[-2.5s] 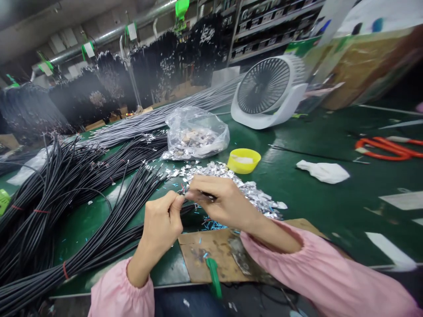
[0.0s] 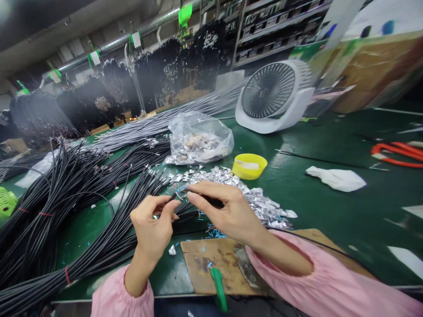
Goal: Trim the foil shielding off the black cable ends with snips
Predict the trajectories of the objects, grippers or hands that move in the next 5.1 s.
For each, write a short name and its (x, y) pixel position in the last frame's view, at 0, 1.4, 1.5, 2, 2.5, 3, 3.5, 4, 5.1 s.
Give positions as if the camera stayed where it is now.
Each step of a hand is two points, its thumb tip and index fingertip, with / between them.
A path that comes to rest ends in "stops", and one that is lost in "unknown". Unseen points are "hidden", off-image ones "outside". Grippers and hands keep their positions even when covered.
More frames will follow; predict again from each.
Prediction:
small dark snips: (213, 202) (200, 215) (212, 205) (225, 194) (217, 205) (218, 204) (219, 187) (214, 196) (228, 180)
black cable with foil end: (177, 196) (184, 205) (184, 201) (181, 202) (185, 199) (185, 200) (184, 203) (185, 200) hidden
left hand: (175, 200)/(173, 201) (190, 200)/(186, 218) (191, 200)/(188, 220) (183, 197)/(183, 213) (184, 201)/(183, 210) (184, 203)/(181, 212) (184, 203)/(183, 212) (182, 202)/(182, 210) (163, 191)/(166, 196)
right hand: (187, 193)/(179, 194) (193, 199)/(195, 210) (191, 196)/(198, 209) (195, 185)/(195, 188) (195, 195)/(191, 196) (195, 195)/(190, 199) (192, 193)/(190, 196) (192, 198)/(195, 206) (200, 178)/(202, 182)

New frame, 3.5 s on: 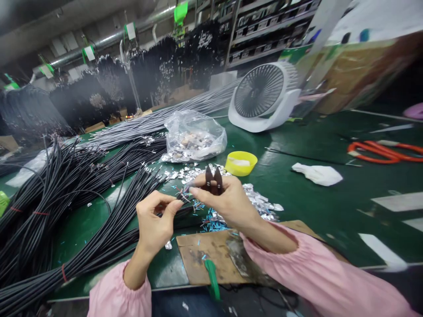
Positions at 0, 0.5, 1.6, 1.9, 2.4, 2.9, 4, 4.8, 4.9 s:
small dark snips: (213, 182) (209, 191) (222, 176) (213, 173) (211, 178) (222, 180) (219, 191) (229, 186) (229, 185)
black cable with foil end: hidden hidden hidden hidden (179, 175) (185, 181) (182, 183) (188, 186) (189, 186)
left hand: (180, 199)/(179, 207) (178, 198)/(178, 205) (159, 188)/(162, 193) (149, 196)/(150, 193) (173, 178)/(176, 174) (179, 183)/(184, 186) (176, 186)/(178, 184) (190, 190)/(190, 189) (188, 190)/(190, 189)
right hand: (188, 188)/(186, 192) (187, 193)/(190, 201) (196, 174)/(197, 178) (198, 171)/(195, 174) (191, 173)/(187, 174) (195, 177)/(197, 190) (194, 183)/(185, 184) (199, 182)/(198, 189) (201, 183)/(200, 194)

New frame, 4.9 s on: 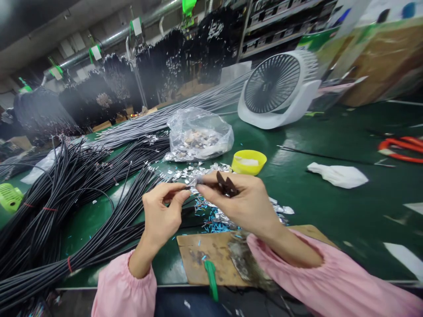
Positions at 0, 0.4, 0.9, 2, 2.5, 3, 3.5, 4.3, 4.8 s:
small dark snips: (227, 187) (227, 189) (229, 175) (228, 191) (218, 178) (222, 191) (221, 195) (224, 195) (220, 189)
black cable with foil end: (187, 187) (188, 188) (192, 194) (188, 188) (188, 192) (178, 189) (180, 190) (182, 189) (182, 193)
left hand: (186, 190)/(189, 189) (187, 190)/(190, 191) (189, 193)/(193, 198) (189, 192)/(189, 193) (190, 194)/(187, 196) (175, 190)/(177, 194) (177, 192)/(178, 194) (180, 191)/(182, 197) (186, 191)/(184, 204)
right hand: (198, 184)/(198, 194) (198, 185)/(199, 195) (199, 179)/(199, 188) (198, 185)/(197, 191) (191, 181)/(197, 189) (195, 180)/(187, 179) (189, 186)/(184, 193) (195, 185)/(188, 186) (192, 184)/(195, 190)

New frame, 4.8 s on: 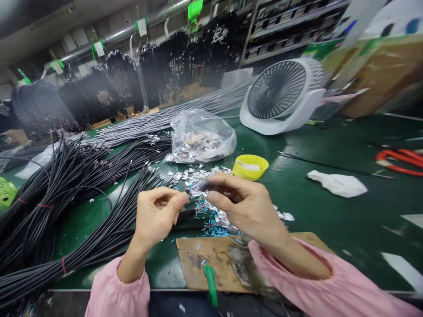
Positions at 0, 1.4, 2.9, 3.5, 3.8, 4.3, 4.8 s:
small dark snips: (227, 193) (232, 188) (228, 203) (231, 197) (232, 194) (237, 198) (230, 195)
black cable with foil end: (186, 195) (194, 195) (189, 191) (187, 189) (188, 190) stops
right hand: (198, 186)/(199, 192) (199, 188)/(206, 205) (203, 190)/(202, 194) (200, 186)/(196, 190) (201, 184)/(199, 185) (201, 186)/(197, 178) (200, 187)/(197, 176)

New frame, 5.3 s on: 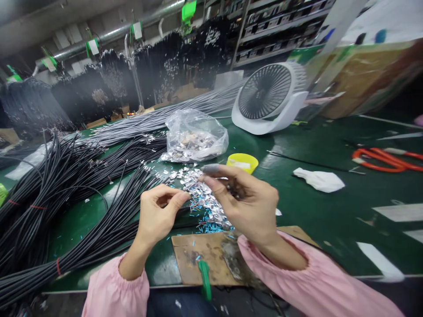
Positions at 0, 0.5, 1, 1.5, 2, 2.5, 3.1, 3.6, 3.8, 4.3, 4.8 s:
small dark snips: (235, 188) (229, 193) (217, 191) (210, 188) hidden hidden (217, 199) (219, 199) (222, 190) (215, 198) (293, 155)
black cable with foil end: (188, 194) (187, 193) (185, 195) (177, 191) (173, 188) (176, 191) (177, 190) (178, 189) (184, 194) (186, 194) (189, 196)
left hand: (189, 192)/(189, 201) (189, 195)/(184, 201) (185, 197)/(182, 203) (172, 193)/(175, 198) (163, 194)/(170, 193) (165, 195)/(171, 194) (171, 193)/(173, 193) (173, 187)/(179, 207) (180, 193)/(182, 200) (190, 194)/(189, 207) (189, 193)/(189, 200)
right hand: (203, 180)/(201, 174) (192, 189)/(192, 182) (189, 190)/(188, 182) (188, 186)/(184, 171) (185, 189)/(176, 193) (185, 191)/(178, 197) (185, 189)/(179, 195) (189, 189)/(187, 194) (187, 188)/(198, 198) (187, 192)/(195, 203) (243, 156)/(237, 168)

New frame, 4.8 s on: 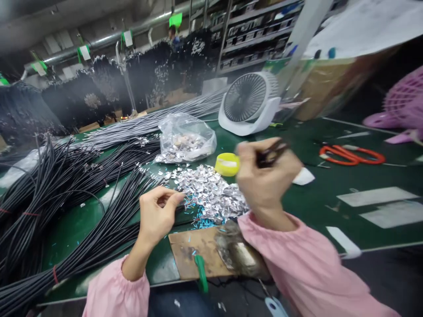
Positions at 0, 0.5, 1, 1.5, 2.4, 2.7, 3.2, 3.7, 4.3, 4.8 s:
small dark snips: (270, 154) (211, 185) (210, 190) (208, 180) (209, 185) (218, 171) (203, 183) (204, 184) (210, 191) (214, 188)
black cable with foil end: hidden hidden hidden hidden hidden hidden (168, 178) (170, 183) (174, 184) (179, 190)
left hand: (183, 192)/(183, 198) (180, 190)/(179, 195) (183, 192)/(180, 199) (180, 190)/(184, 203) (160, 176)/(168, 187) (152, 193)/(152, 193) (163, 182)/(164, 180) (168, 185)/(173, 189) (176, 188)/(173, 187) (180, 192)/(177, 197)
right hand: (229, 156)/(224, 167) (189, 180)/(188, 188) (190, 182)/(186, 187) (188, 186)/(176, 173) (189, 182)/(185, 176) (199, 168)/(188, 167) (183, 178)/(182, 183) (186, 179)/(178, 172) (186, 181)/(177, 182) (187, 183)/(189, 191)

